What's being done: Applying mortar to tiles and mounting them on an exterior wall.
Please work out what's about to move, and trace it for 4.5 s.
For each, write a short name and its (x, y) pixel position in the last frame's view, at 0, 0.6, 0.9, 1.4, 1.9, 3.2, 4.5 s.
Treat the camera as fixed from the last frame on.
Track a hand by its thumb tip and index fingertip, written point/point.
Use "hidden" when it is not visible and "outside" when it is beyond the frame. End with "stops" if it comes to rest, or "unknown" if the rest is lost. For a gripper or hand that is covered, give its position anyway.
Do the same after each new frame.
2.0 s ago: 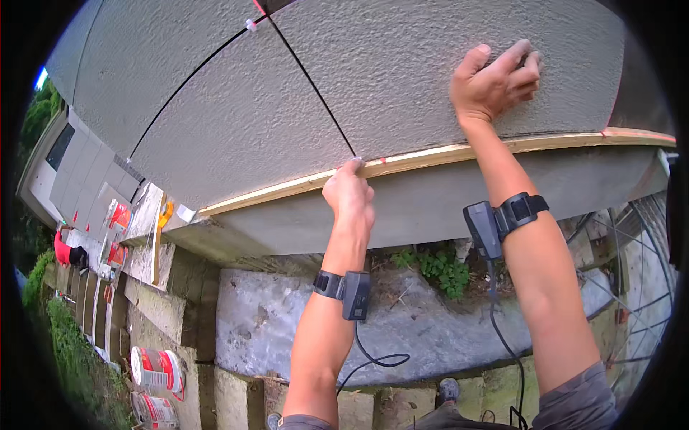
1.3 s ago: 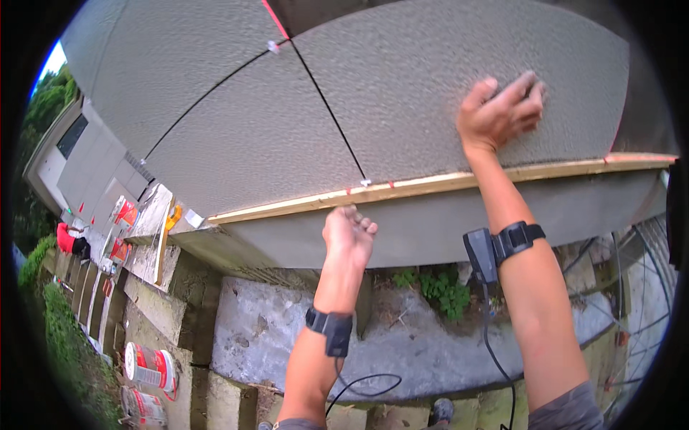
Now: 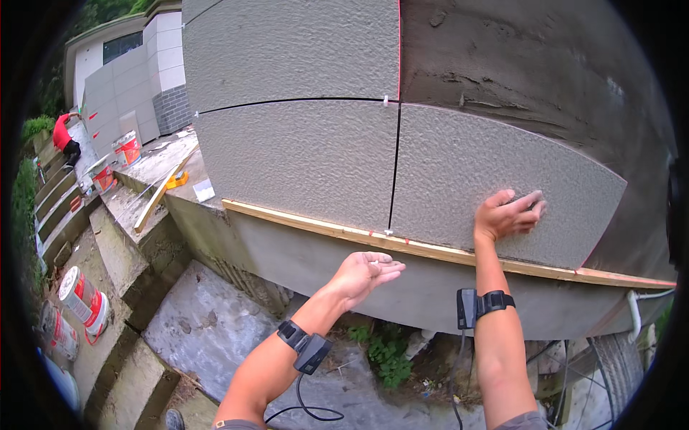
white plastic tile spacer: (376, 262) (395, 129) (397, 111) (399, 111) (402, 111) (399, 102) (391, 100)
left hand: (381, 253)/(390, 257) (392, 135)/(393, 132) (393, 114)/(393, 111) (390, 119)/(394, 119) (397, 113)/(397, 110) (397, 100)/(389, 94) (390, 97)/(383, 112)

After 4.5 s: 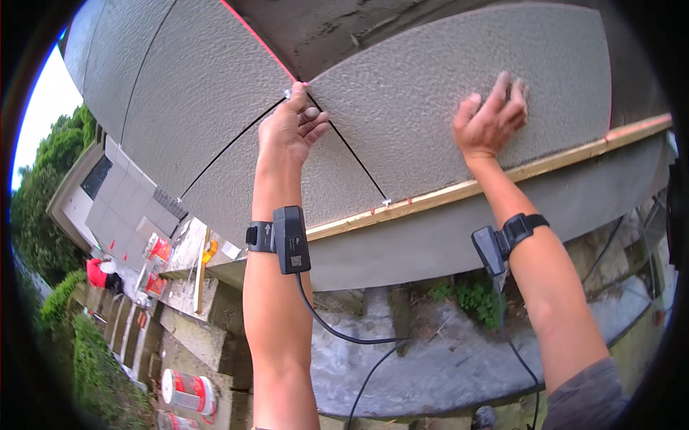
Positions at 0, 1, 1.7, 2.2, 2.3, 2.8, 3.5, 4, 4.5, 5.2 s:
left hand: (300, 84)/(306, 100) (313, 82)/(325, 93) (315, 81)/(327, 91) (315, 83)/(322, 88) (316, 84)/(322, 90) (315, 84)/(323, 90) (314, 85)/(322, 88) (312, 86)/(320, 88) (326, 83)/(335, 104) (306, 127)/(310, 136)
right hand: (474, 97)/(505, 74) (316, 73)/(322, 71) (316, 70)/(325, 67) (318, 72)/(325, 67) (319, 72)/(326, 68) (320, 74)/(323, 72) (319, 72)/(322, 72) (318, 72)/(321, 71) (375, 79)/(391, 80) (289, 149)/(314, 142)

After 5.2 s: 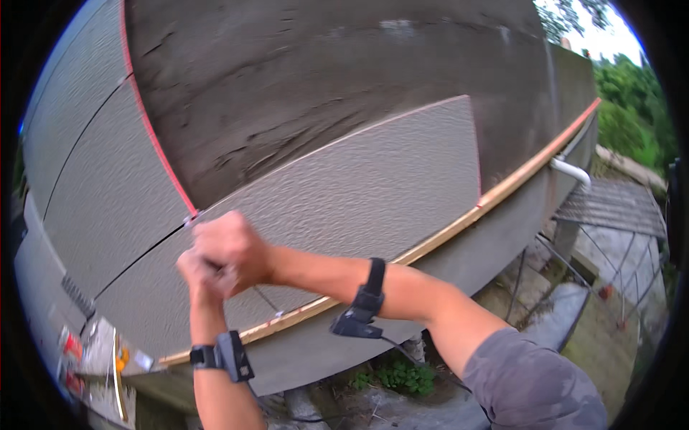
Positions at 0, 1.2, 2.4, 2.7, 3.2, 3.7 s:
white plastic tile spacer: (280, 314) (280, 314) (288, 303) stops
left hand: (210, 238)/(214, 247) (215, 215)/(219, 234) (282, 296)/(258, 301) (283, 297)/(257, 299) (359, 282)/(322, 289) (462, 241)/(444, 241)
right hand: (198, 265)/(218, 260) (425, 94)/(432, 117) (398, 106)/(405, 114) stops

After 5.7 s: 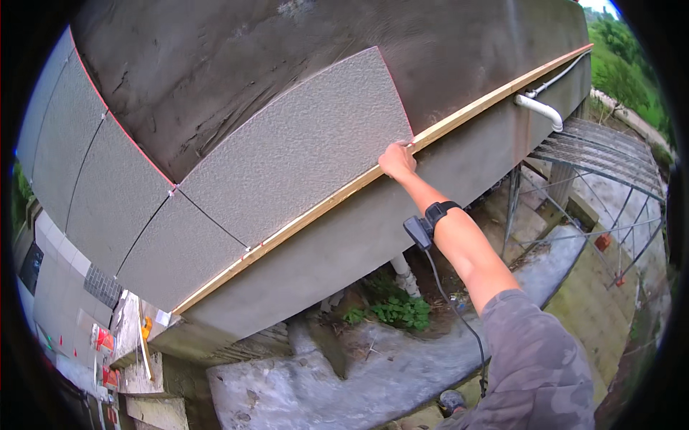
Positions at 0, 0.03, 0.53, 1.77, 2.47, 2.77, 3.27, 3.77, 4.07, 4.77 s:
left hand: outside outside outside (299, 420)/outside (349, 373)/(349, 374) (372, 425)/(374, 427) outside outside outside outside
right hand: (385, 159)/(405, 145) (386, 159)/(407, 144) (372, 167)/(402, 150) (534, 376)/(538, 370) (528, 364)/(532, 361) (519, 362)/(524, 358) (279, 259)/(285, 260) (253, 241)/(254, 247) stops

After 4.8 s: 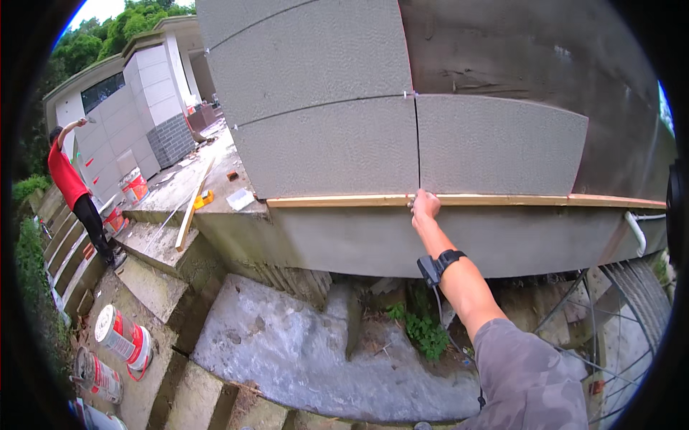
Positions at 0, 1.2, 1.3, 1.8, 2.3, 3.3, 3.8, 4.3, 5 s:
left hand: outside (384, 428)/outside (387, 428)/outside (395, 423)/(396, 426) (397, 422)/(397, 425) (402, 416)/(400, 418) (378, 423)/(375, 424) (382, 429)/outside outside
right hand: (418, 191)/(414, 196) (508, 415)/(509, 415) (509, 416)/(510, 416) (498, 428)/outside outside outside (491, 429)/(491, 429) outside outside

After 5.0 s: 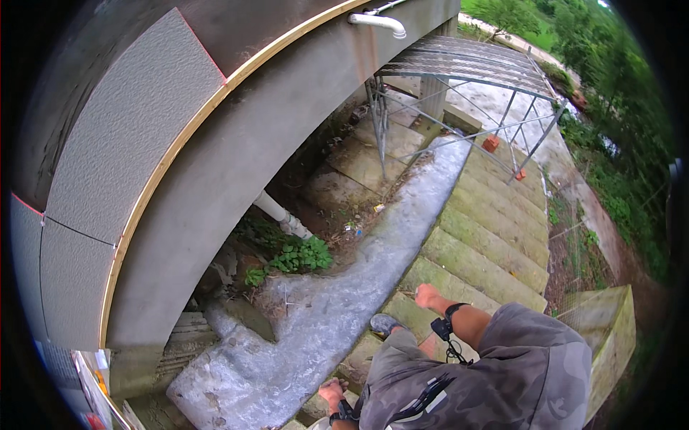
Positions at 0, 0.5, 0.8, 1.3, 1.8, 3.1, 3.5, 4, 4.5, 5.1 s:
left hand: (335, 378)/(338, 380) (339, 386)/(340, 388) (341, 376)/(343, 379) (329, 366)/(329, 370) (304, 364)/(302, 365) (373, 382)/(381, 389) (342, 355)/(348, 364) (317, 302)/(317, 314) (310, 266)/(305, 279) (297, 253)/(292, 265)
right hand: (419, 297)/(420, 296) (425, 298)/(426, 297) (427, 283)/(429, 282) (470, 321)/(473, 323) (458, 307)/(460, 309) (489, 257)/(492, 255) (460, 259)/(468, 257) (450, 244)/(452, 241) (441, 255)/(448, 254) (447, 249)/(450, 246)

